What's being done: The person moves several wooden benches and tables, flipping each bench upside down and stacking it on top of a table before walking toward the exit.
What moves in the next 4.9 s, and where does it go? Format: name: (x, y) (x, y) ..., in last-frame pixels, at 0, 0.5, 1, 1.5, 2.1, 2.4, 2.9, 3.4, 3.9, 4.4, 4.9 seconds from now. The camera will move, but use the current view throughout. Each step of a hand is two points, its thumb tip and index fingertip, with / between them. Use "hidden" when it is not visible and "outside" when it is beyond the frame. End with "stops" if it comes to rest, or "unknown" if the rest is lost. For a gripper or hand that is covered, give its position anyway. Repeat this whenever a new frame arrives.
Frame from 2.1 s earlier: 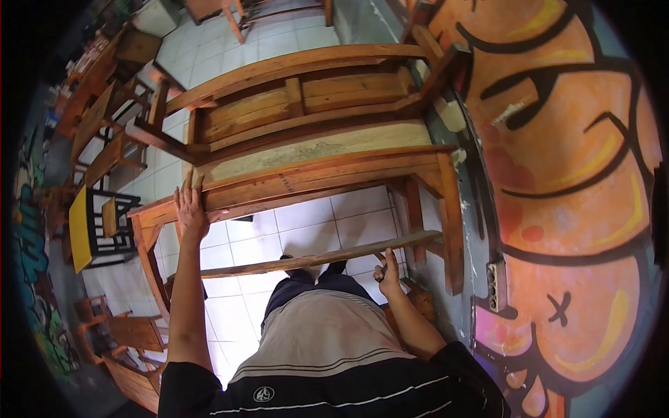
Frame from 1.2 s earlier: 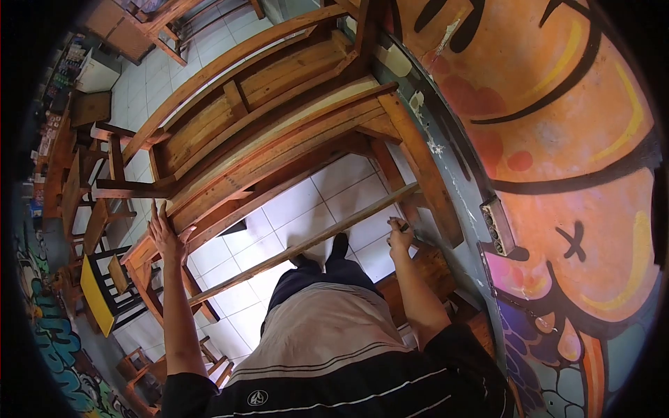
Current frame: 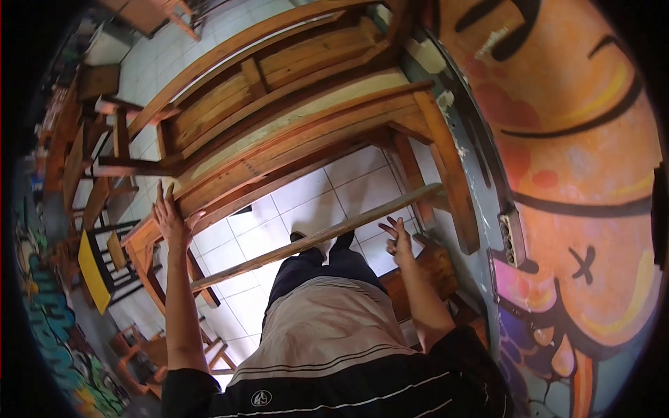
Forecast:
wooden bench with light orange underside: (282, 172) (271, 181) (261, 193) (279, 212) (254, 164) (254, 154) (259, 152) (287, 166) stops
small dark metal tool: (395, 245) (364, 235) (366, 254) (382, 219) (352, 139) (354, 134) (358, 141) (376, 230) (300, 313) (262, 351) (252, 359)
left hand: (205, 211)/(170, 184) (232, 253)/(202, 225) (237, 267)/(227, 257) (234, 242)/(219, 215) (215, 193)/(201, 165) (217, 176)/(206, 153) (214, 176)/(198, 143) (266, 204)/(259, 210) (307, 260)/(282, 247) (319, 304)/(309, 287) (295, 335)/(292, 321)
right hand: (400, 218)/(388, 218) (402, 210)/(368, 211) (404, 217)/(373, 225) (401, 172)/(396, 180) (354, 86)/(353, 103) (353, 86)/(355, 101) (354, 92)/(357, 110) (383, 201)/(374, 210) (317, 323)/(323, 327) (263, 348)/(260, 349) (254, 358)/(251, 356)

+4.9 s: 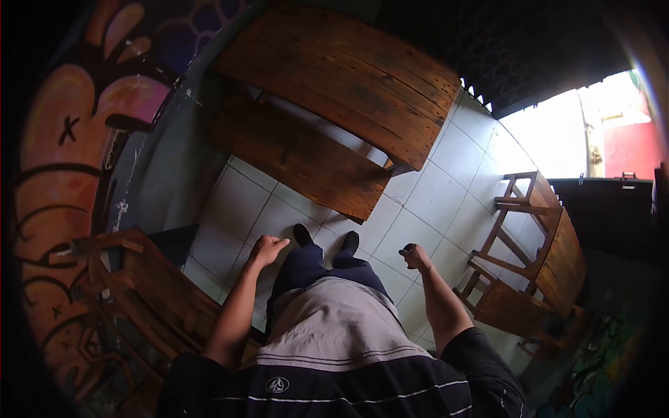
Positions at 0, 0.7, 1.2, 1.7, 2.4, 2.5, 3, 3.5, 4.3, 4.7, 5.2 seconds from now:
brown wooden bench: (298, 157) (298, 157) (298, 171) (282, 187) (286, 192) (285, 191) (282, 192) (269, 193) (275, 190) (280, 178) (291, 186)
small dark metal tool: (405, 252) (366, 195) (375, 205) (376, 204) (377, 202) (375, 206) (380, 209) hidden hidden hidden hidden
left hand: (287, 239)/(274, 251) (301, 164)/(302, 145) (309, 167)/(314, 146) (294, 190)/(302, 169) (292, 190)/(302, 170) (293, 190)/(302, 170) (292, 195)/(301, 173) (289, 195)/(299, 174) (223, 170)/(224, 187) (231, 164)/(240, 168) (213, 165)/(228, 168)
right hand: (398, 251)/(402, 254) (356, 190)/(363, 192) (369, 196)/(375, 201) (355, 220)/(370, 221) (375, 200)/(377, 200) (373, 203)/(375, 203) (380, 207)/(380, 208) (378, 226)/(373, 236) (369, 212)/(373, 217) (374, 202)/(380, 209) (402, 210)/(402, 216)

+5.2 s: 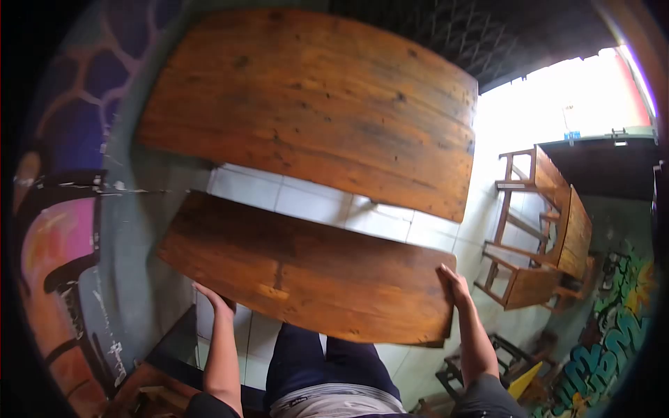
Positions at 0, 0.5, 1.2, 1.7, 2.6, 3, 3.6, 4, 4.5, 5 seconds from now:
brown wooden bench: (303, 274) (317, 278) (326, 158) (297, 139) (341, 117) (355, 117) (358, 96) (348, 64) (312, 94) (292, 102)
small dark metal tool: hidden hidden hidden hidden hidden (364, 225) (381, 176) (418, 53) (392, 52) (351, 51)
left hand: (194, 283)/(211, 270) (142, 295)/(165, 271) (111, 132)/(141, 158) (178, 48)/(183, 83) (185, 69)/(201, 79) (216, 198)/(218, 174) (221, 194)/(232, 121) (227, 34)/outside (213, 42)/(247, 16) (181, 64)/(217, 35)
right hand: (445, 267)/(441, 267) (537, 275)/(519, 272) (533, 192)/(519, 193) (553, 196)/(545, 202) (335, 261)/(356, 222) (349, 230)/(361, 225) (367, 187)/(380, 179) (395, 83)/(417, 49) (388, 74)/(391, 42) (344, 89)/(352, 60)

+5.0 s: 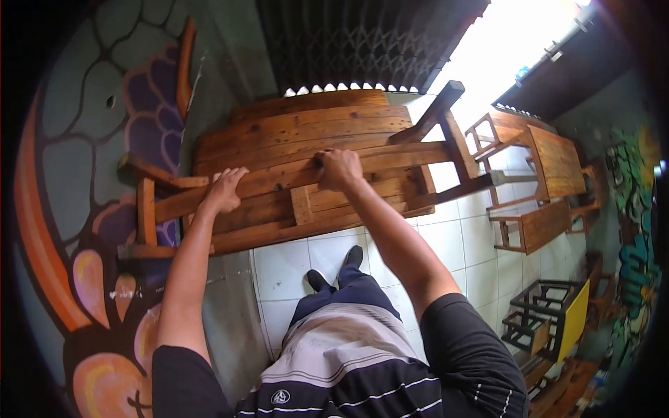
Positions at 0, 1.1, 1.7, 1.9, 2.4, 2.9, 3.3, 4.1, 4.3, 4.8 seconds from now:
brown wooden bench: (299, 190) (342, 182) (342, 182) (342, 182) (342, 182) (342, 182) (342, 182) hidden hidden hidden
small dark metal tool: (320, 159) (501, 233) (513, 273) (526, 254) (507, 101) (507, 125) (439, 88) (386, 102) stops
left hand: (233, 196)/(246, 173) (439, 258)/(428, 261) (484, 201)/(473, 204) (459, 198)/(450, 204) (458, 192)/(451, 199) (433, 106)/(428, 113) (404, 93)/(396, 97) (377, 104)/(360, 104) stops
right hand: (326, 181)/(322, 162) (497, 226)/(491, 234) (509, 260)/(510, 266) (522, 243)/(524, 248) (505, 97)/(506, 100) (500, 119)/(502, 122) (435, 86)/(438, 88) (387, 98)/(385, 103) stops

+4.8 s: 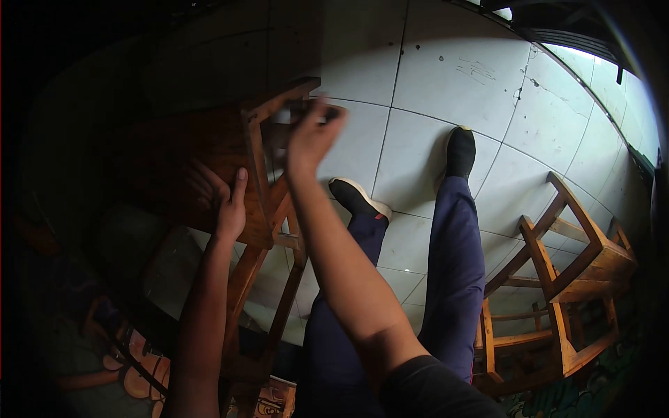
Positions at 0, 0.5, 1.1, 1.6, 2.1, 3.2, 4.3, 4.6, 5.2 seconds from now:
small dark metal tool: (317, 113) (327, 117) (290, 115) (302, 109) (282, 111) (270, 124) (298, 221) (290, 219) (434, 282)
left hand: (241, 169)/(193, 162) (239, 170)/(195, 163) (240, 173)/(197, 162) (241, 174)/(196, 163) (237, 171)/(204, 166) (237, 173)/(199, 162) (242, 167)/(192, 157) (245, 166)/(195, 155) (251, 184)/(203, 166)
right hand: (313, 94)/(312, 106) (314, 97)/(312, 110) (293, 99)/(296, 104) (292, 99)/(294, 105) (280, 97)/(282, 102) (279, 105)/(284, 118) (293, 208)/(297, 216) (292, 207)/(295, 218) (427, 276)/(432, 279)

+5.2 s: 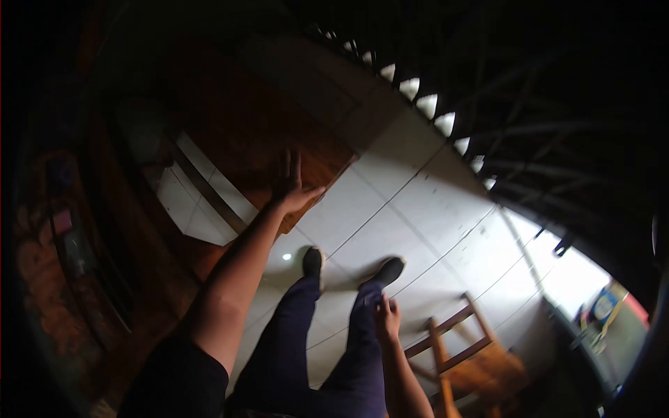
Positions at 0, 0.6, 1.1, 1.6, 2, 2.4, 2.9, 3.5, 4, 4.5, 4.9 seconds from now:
wooden plank table: (136, 240) (136, 240) (136, 240) (136, 240) (136, 240) (136, 240) (136, 240) (136, 203) (149, 205) (161, 203) (161, 203)
small dark metal tool: (383, 303) (388, 278) (401, 205) (235, 111) (171, 82) (157, 64) (115, 104) hidden hidden hidden hidden
left hand: (324, 190)/(298, 157) (290, 347)/(282, 325) (126, 335)/(152, 353) (119, 349)/(152, 352) (135, 360)/(152, 370) (130, 207)/(131, 216) (154, 302)/(172, 321) (181, 307)/(207, 313) (181, 317)/(204, 320) (168, 222)/(170, 243) (233, 147)/(235, 171)
right hand: (380, 297)/(381, 301) (477, 254)/(483, 269) (341, 184)/(370, 193) (252, 59)/(274, 44) (163, 100)/(181, 77) (154, 70)/(165, 59) (109, 115)/(119, 107) (99, 135)/(116, 107) (98, 142)/(116, 113) (128, 127)/(136, 120) (195, 106)/(186, 123)

